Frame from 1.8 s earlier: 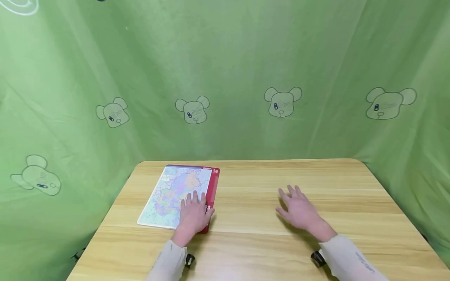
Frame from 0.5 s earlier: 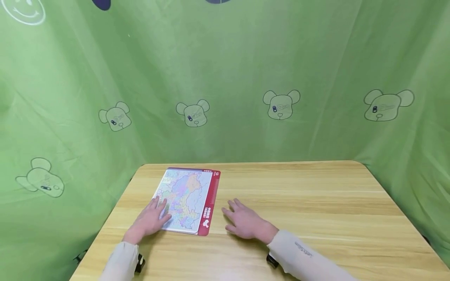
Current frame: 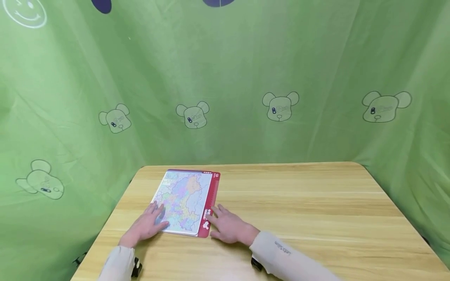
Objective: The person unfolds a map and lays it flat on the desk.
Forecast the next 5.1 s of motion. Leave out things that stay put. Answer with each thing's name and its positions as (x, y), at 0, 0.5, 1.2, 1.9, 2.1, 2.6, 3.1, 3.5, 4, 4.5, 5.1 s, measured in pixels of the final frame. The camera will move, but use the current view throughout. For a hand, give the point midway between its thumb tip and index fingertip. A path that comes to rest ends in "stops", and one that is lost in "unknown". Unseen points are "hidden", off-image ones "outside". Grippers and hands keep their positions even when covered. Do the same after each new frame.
colorful map with red border: (182, 201) (182, 201) (186, 202) (196, 203) (198, 204) (205, 205) (209, 206) (215, 206) (222, 205) (232, 205) (242, 202)
left hand: (178, 212) (175, 216) (177, 219) (186, 222) (188, 223) (194, 224) (196, 225) (201, 224) (207, 226) (216, 227) (226, 226)
right hand: (219, 223) (209, 230) (208, 229) (217, 232) (219, 233) (226, 235) (233, 235) (241, 235) (253, 233) (265, 232) (279, 227)

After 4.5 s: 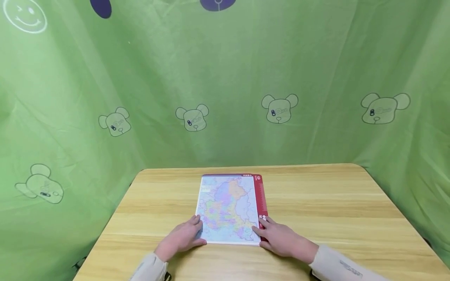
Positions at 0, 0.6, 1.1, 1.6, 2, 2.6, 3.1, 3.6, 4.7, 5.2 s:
colorful map with red border: (232, 208) (242, 205) (247, 204) (251, 204) (253, 203) stops
left hand: (216, 230) (226, 228) (231, 228) (234, 227) (237, 228) unknown
right hand: (266, 234) (280, 229) (287, 229) (291, 229) (293, 229) (299, 227) (300, 226) (300, 223) (301, 214) (302, 215)

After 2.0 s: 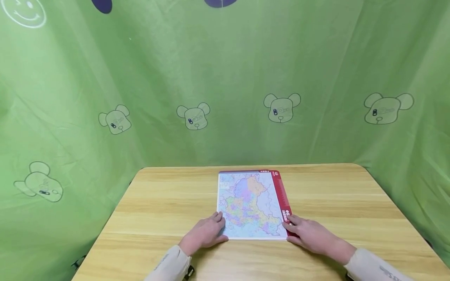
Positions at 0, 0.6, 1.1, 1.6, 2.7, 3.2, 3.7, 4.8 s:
right hand: (294, 229) (300, 227) (301, 226) (301, 223) (302, 214) (303, 215) (303, 217) (295, 230)

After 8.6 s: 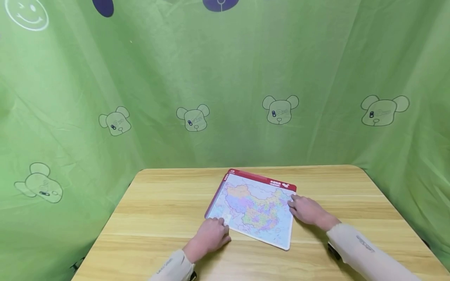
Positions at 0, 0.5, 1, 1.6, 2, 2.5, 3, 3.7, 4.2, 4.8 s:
left hand: (237, 235) (240, 236) (239, 220) (232, 214) (231, 213) (231, 214) (231, 215) (231, 218) stops
right hand: (298, 205) (297, 202) (297, 211) (296, 229) (297, 236) (298, 235) (299, 232) (298, 225) stops

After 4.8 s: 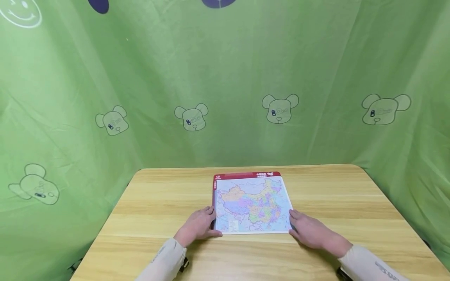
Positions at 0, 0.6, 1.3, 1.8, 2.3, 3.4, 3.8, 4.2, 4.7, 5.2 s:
left hand: (230, 221) (231, 223) (232, 226) (232, 227) (232, 228) (232, 228) (231, 227) (232, 230) (234, 232) (236, 236)
right hand: (299, 222) (299, 218) (299, 217) (300, 217) (300, 217) (300, 216) (300, 218) (300, 214) (300, 211) (300, 209)

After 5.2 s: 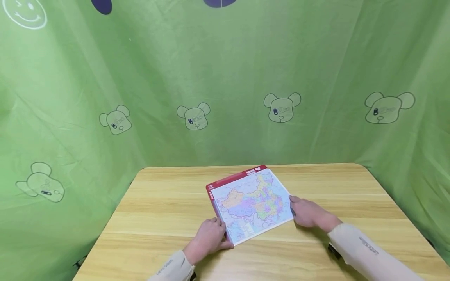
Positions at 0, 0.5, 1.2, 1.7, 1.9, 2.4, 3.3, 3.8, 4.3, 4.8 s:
left hand: (239, 234) (238, 234) (229, 206) (226, 199) (226, 199) (227, 201) (229, 210) (230, 215) (229, 220) (229, 223)
right hand: (302, 207) (302, 206) (294, 222) (289, 231) (288, 233) (288, 232) (294, 227) (296, 224) (297, 221) (297, 219)

